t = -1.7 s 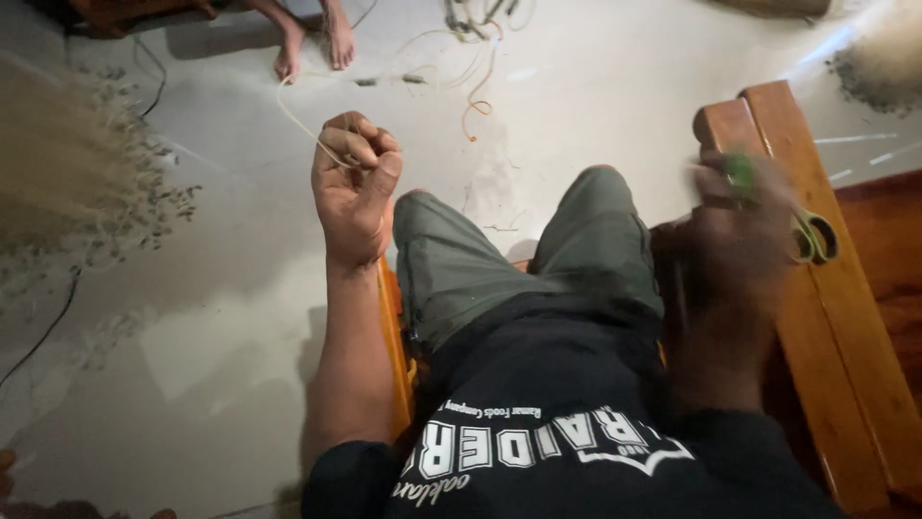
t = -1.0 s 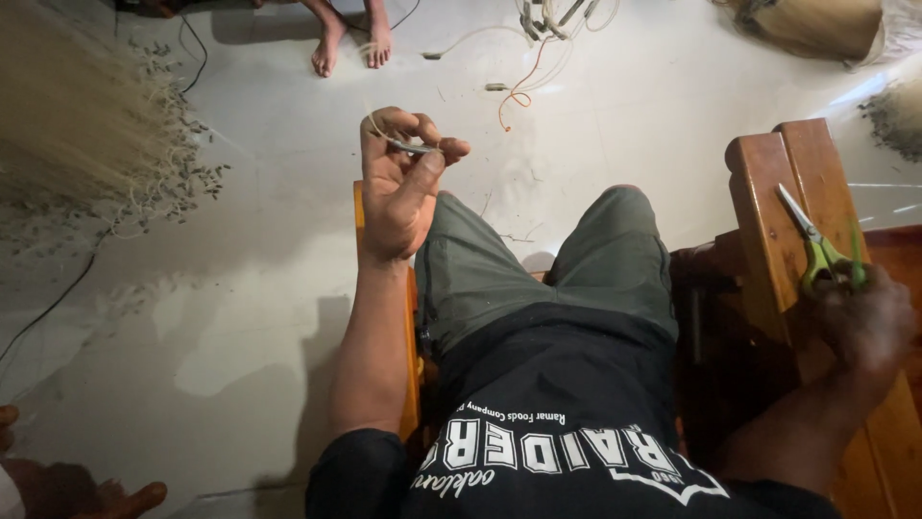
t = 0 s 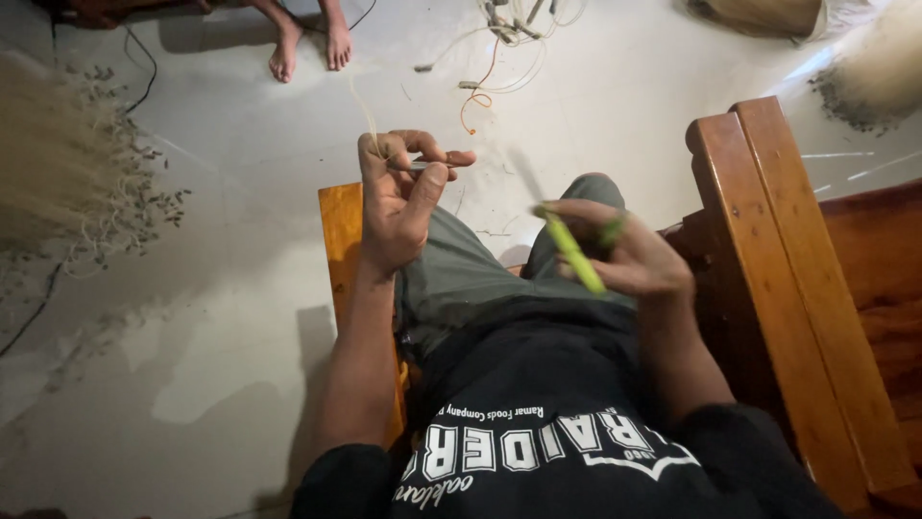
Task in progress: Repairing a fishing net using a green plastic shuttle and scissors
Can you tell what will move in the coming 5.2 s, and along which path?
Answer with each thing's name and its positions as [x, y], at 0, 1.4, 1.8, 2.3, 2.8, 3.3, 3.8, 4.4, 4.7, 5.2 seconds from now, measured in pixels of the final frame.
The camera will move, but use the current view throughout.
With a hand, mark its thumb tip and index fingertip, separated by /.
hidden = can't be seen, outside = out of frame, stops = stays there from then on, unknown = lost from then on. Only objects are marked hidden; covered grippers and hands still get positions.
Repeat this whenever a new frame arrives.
green-handled scissors: [559, 234] [530, 232] [526, 226] [526, 224] [527, 223] [542, 239] [539, 192] [526, 190] stops
green plastic netting shuttle: [611, 234] [591, 231] [590, 225] [591, 223] [590, 225] [599, 240] [582, 229] [569, 225] stops
fishing net with weighted line: [380, 150] [389, 150] [398, 152] [400, 153] [402, 151] [379, 144] [355, 145] [386, 152] [396, 153] [398, 161]
left hand: [437, 167]/[406, 167] [440, 165]/[412, 173] [453, 170]/[422, 177] [457, 172]/[427, 180] [457, 171]/[429, 179] [425, 162]/[405, 162] [411, 168]/[387, 140] [434, 175]/[420, 152] [440, 175]/[425, 153] [447, 182]/[431, 163]
right hand: [567, 271]/[541, 206] [542, 273]/[512, 226] [541, 265]/[511, 219] [540, 266]/[510, 219] [541, 263]/[512, 212] [554, 276]/[525, 217] [548, 228]/[542, 162] [552, 232]/[532, 164] [554, 232]/[533, 164] [545, 227]/[533, 169]

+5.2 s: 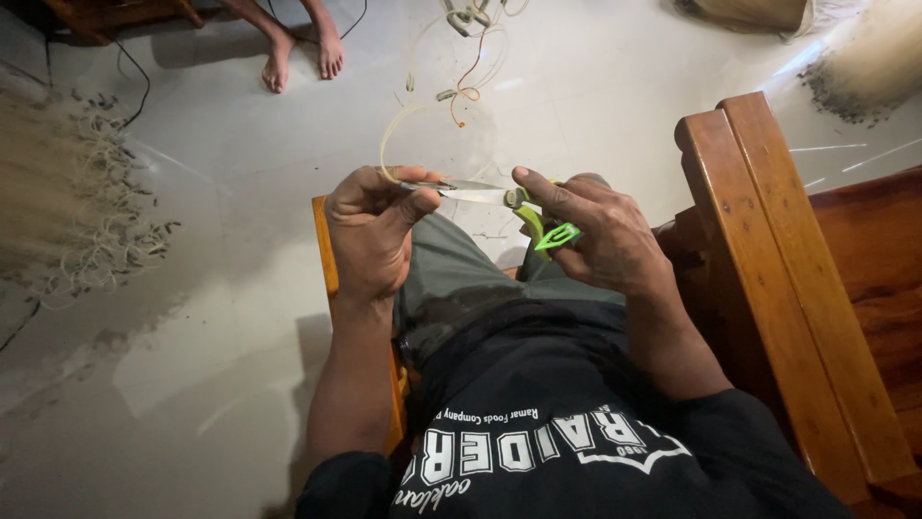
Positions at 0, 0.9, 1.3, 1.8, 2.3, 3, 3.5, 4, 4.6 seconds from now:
green-handled scissors: [514, 200] [514, 201] [521, 203] [519, 204] [520, 207] [520, 210] [522, 210] [602, 143] [575, 183]
green plastic netting shuttle: [559, 236] [564, 229] [574, 237] [580, 237] [578, 242] [581, 239] [586, 239] [628, 189] [605, 227]
fishing net with weighted line: [388, 173] [383, 171] [393, 174] [391, 176] [398, 179] [403, 182] [404, 181] [422, 176] [452, 176]
left hand: [437, 192]/[420, 173] [434, 189]/[421, 171] [444, 194]/[428, 174] [440, 195]/[429, 176] [448, 202]/[432, 181] [452, 203]/[438, 183] [453, 203]/[439, 184] [462, 198]/[448, 186] [448, 199]/[472, 191]
right hand: [537, 233]/[523, 176] [521, 238]/[512, 177] [533, 236]/[523, 179] [539, 231]/[521, 186] [533, 240]/[522, 185] [533, 243]/[516, 187] [541, 236]/[523, 192] [561, 177]/[591, 125] [508, 234]/[543, 178]

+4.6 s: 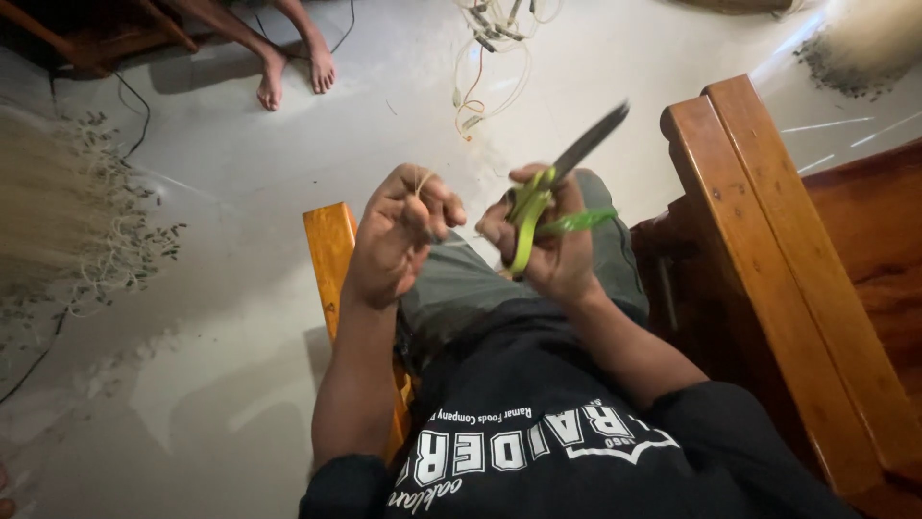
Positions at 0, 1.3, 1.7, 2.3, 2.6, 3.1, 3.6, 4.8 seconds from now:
green-handled scissors: [546, 180] [498, 183] [488, 187] [493, 182] [494, 178] [499, 176] [516, 142] [498, 160]
green plastic netting shuttle: [579, 222] [549, 204] [535, 203] [539, 204] [540, 206] [544, 209] [554, 177] [530, 195]
fishing net with weighted line: [421, 182] [317, 170] [327, 169] [329, 173] [330, 174] [330, 174] [334, 166] [365, 173]
left hand: [417, 204]/[444, 195] [386, 174]/[344, 191] [398, 177]/[355, 190] [402, 182]/[357, 193] [404, 184]/[359, 195] [403, 187]/[360, 199] [389, 185]/[366, 187] [429, 195]/[393, 193]
right hand: [484, 235]/[515, 178] [506, 225]/[488, 164] [507, 220]/[478, 161] [528, 210]/[489, 161] [526, 204]/[492, 156] [528, 201]/[495, 152] [534, 175]/[512, 114] [515, 160]/[495, 131]

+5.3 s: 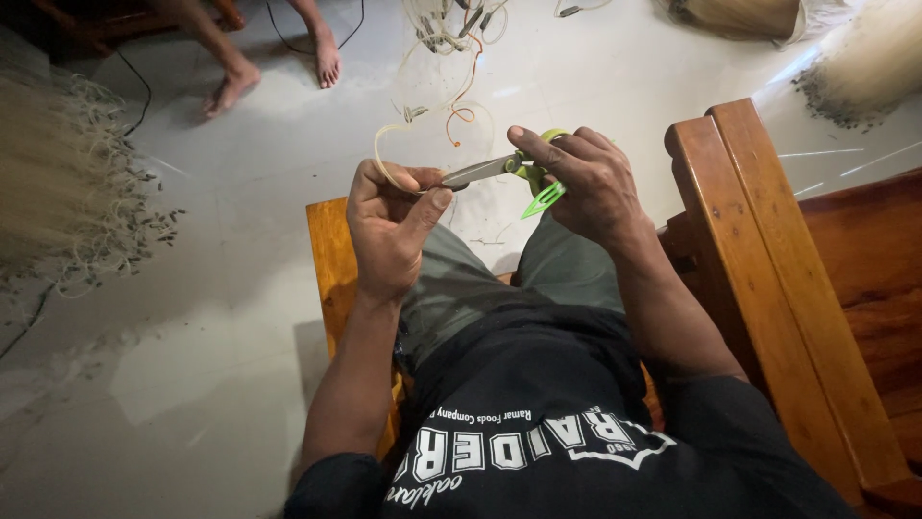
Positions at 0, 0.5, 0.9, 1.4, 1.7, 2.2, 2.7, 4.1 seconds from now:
green-handled scissors: [516, 163] [595, 125] [752, 166] [749, 192] [757, 195] stops
green plastic netting shuttle: [545, 199] [614, 158] [775, 177] [767, 201] outside [585, 174] [647, 100] [807, 102]
fishing net with weighted line: [382, 164] [284, 150] [129, 157] [263, 138] [468, 125] [548, 136] [447, 106] [401, 98]
left hand: [446, 190]/[412, 191] [340, 179]/[308, 176] [172, 197]/[149, 175] [273, 170]/[259, 123] [486, 166]/[479, 145] [585, 214]/[574, 146] [489, 148]/[468, 121] [459, 152]/[423, 126]
right hand: [530, 164]/[516, 136] [595, 160]/[602, 101] [762, 198]/[771, 173] [763, 232]/[765, 198] [874, 179]/[911, 161] [578, 185]/[571, 168] [700, 88]/[679, 68] [814, 122]/[825, 97]

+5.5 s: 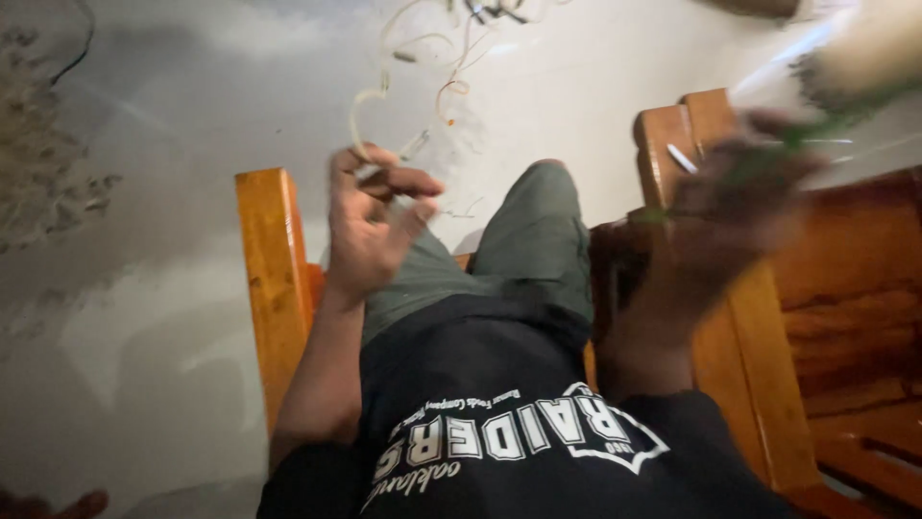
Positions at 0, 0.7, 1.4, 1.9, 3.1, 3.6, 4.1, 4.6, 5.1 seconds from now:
green plastic netting shuttle: [771, 151] [810, 142] [836, 186] [476, 223] [530, 197] [534, 202] [478, 233] [543, 159] [539, 165]
fishing net with weighted line: [357, 133] [337, 135] [301, 140] [378, 155] [361, 154] [368, 153] [381, 152] [297, 135] [274, 122]
left hand: [435, 205]/[394, 165] [418, 201]/[370, 165] [389, 196]/[337, 168] [457, 227]/[404, 181] [444, 246]/[396, 188] [455, 235]/[403, 187] [460, 233]/[410, 187] [309, 218]/[328, 179] [321, 194]/[308, 170]
right hand: [824, 165]/[789, 120] outside/[910, 82] outside/[903, 180] [469, 241]/[459, 206] [485, 203]/[485, 200] [490, 203]/[488, 199] [476, 227]/[463, 210] [483, 175]/[482, 166] [480, 176]/[477, 167]

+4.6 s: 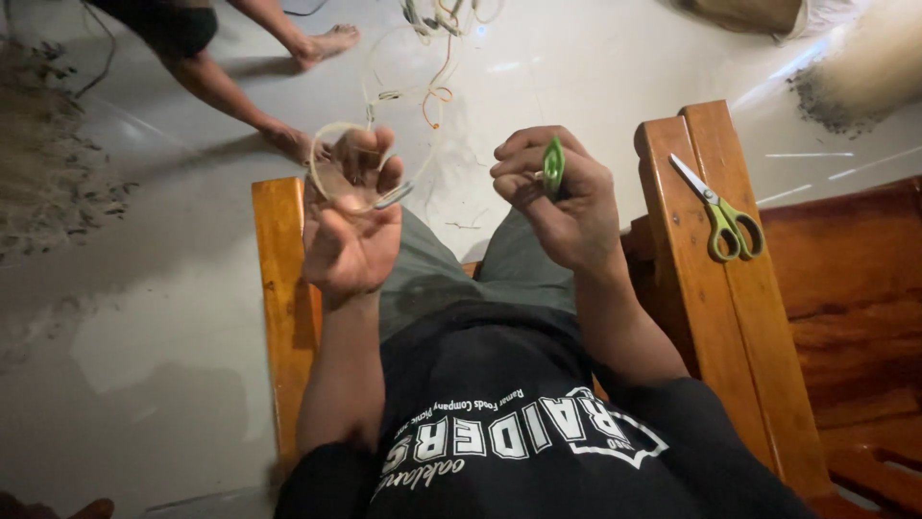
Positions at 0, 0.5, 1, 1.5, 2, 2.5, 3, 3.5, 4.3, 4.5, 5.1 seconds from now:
green plastic netting shuttle: [553, 167] [550, 172] [550, 174] [557, 180] [546, 186] [528, 192] [523, 195] [523, 203] [521, 206] [507, 188] [540, 161]
fishing net with weighted line: [323, 144] [301, 133] [250, 149] [327, 139] [369, 151] [376, 160] [388, 157] [385, 156] [372, 154] [363, 150] [373, 155]
left hand: [332, 222]/[351, 185] [343, 200]/[330, 178] [361, 172]/[286, 195] [401, 176]/[348, 188] [454, 187]/[387, 194] [449, 199]/[390, 215] [454, 213]/[398, 225] [453, 217]/[397, 228] [441, 215]/[385, 231] [431, 205]/[375, 229] [434, 209]/[378, 231]
right hand: [496, 182]/[495, 174] [493, 184]/[491, 175] [494, 185]/[492, 176] [493, 187]/[496, 175] [480, 187]/[483, 180] [475, 193]/[474, 198] [469, 207]/[469, 213] [465, 209]/[467, 215] [458, 220]/[459, 201] [522, 214]/[479, 125] [487, 170]/[494, 153]

